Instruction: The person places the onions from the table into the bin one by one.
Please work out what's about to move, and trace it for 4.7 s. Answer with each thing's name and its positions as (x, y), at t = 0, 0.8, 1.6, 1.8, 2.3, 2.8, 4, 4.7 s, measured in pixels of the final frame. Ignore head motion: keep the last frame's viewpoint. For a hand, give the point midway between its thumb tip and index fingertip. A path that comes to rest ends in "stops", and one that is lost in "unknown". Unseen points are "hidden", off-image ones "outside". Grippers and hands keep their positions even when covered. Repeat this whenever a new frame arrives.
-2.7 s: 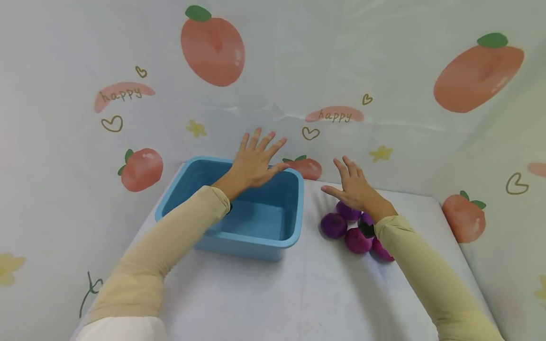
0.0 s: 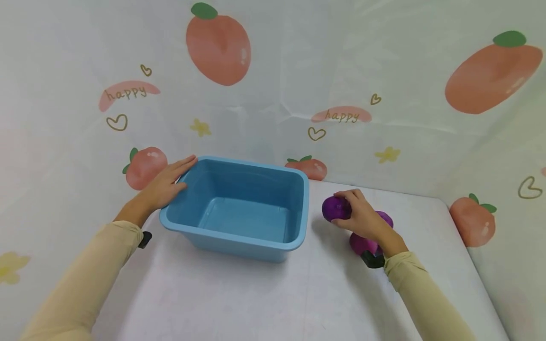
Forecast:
dark purple onion: (336, 209) (302, 169) (247, 171) (237, 173) (218, 175) (215, 187) (218, 206) (221, 207)
right hand: (332, 209) (300, 168) (244, 168) (233, 171) (213, 172) (209, 185) (211, 197) (204, 179)

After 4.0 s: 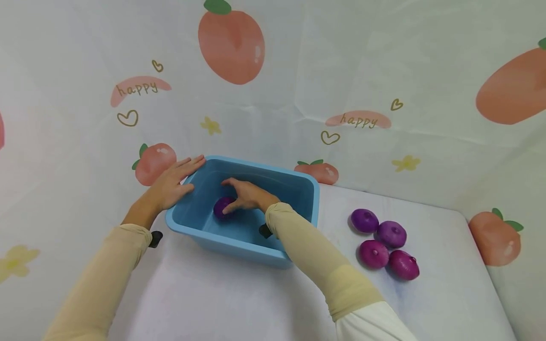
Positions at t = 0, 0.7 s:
right hand: (219, 198) (211, 180)

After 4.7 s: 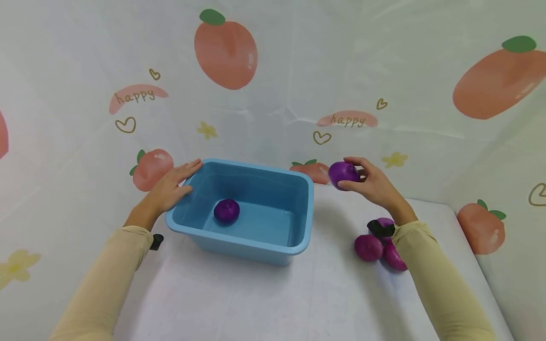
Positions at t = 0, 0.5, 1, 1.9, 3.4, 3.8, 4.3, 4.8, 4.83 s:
dark purple onion: (343, 175) (311, 165) (281, 159) (226, 181) (209, 219) (213, 230) stops
right hand: (341, 172) (311, 162) (278, 154) (221, 177) (202, 218) (202, 217) (203, 204) (231, 176) (234, 175)

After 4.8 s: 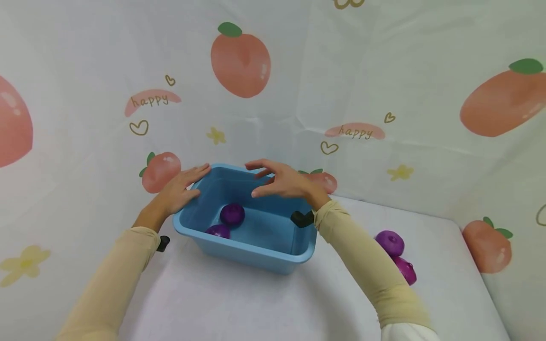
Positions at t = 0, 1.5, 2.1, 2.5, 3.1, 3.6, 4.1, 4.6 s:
purple onion with pale underside: (389, 243) (389, 243) (389, 243) (389, 242) (392, 236) (391, 213) (379, 190) (342, 175)
right hand: (245, 180) (392, 213) (389, 233) (386, 237) (389, 232) (392, 208) (379, 184) (340, 167)

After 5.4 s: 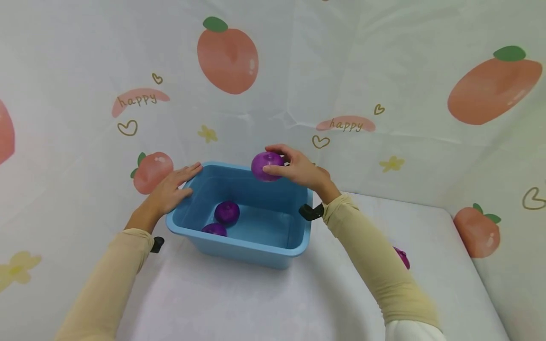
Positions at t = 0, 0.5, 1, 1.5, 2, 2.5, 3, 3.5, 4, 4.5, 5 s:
purple onion with pale underside: (268, 167) (239, 180) (232, 187) (240, 204) (243, 205) (279, 232) stops
right hand: (263, 160) (232, 173) (225, 181) (232, 200) (235, 201) (236, 201) (235, 200) (237, 182) (293, 172) (361, 201) (389, 232)

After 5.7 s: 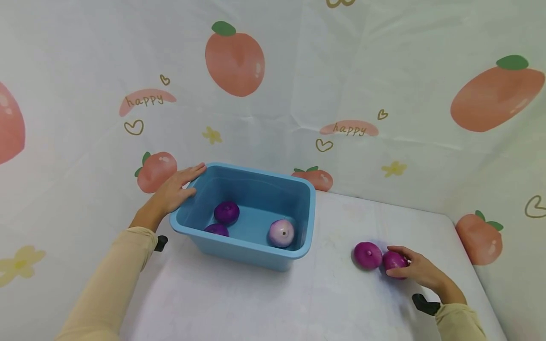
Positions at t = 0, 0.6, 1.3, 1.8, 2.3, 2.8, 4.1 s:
magenta onion: (395, 263) (398, 254) (383, 214) (349, 196) (306, 187) (269, 175) (240, 189)
right hand: (388, 260) (392, 251) (377, 211) (344, 196) (298, 185) (262, 173) (231, 187)

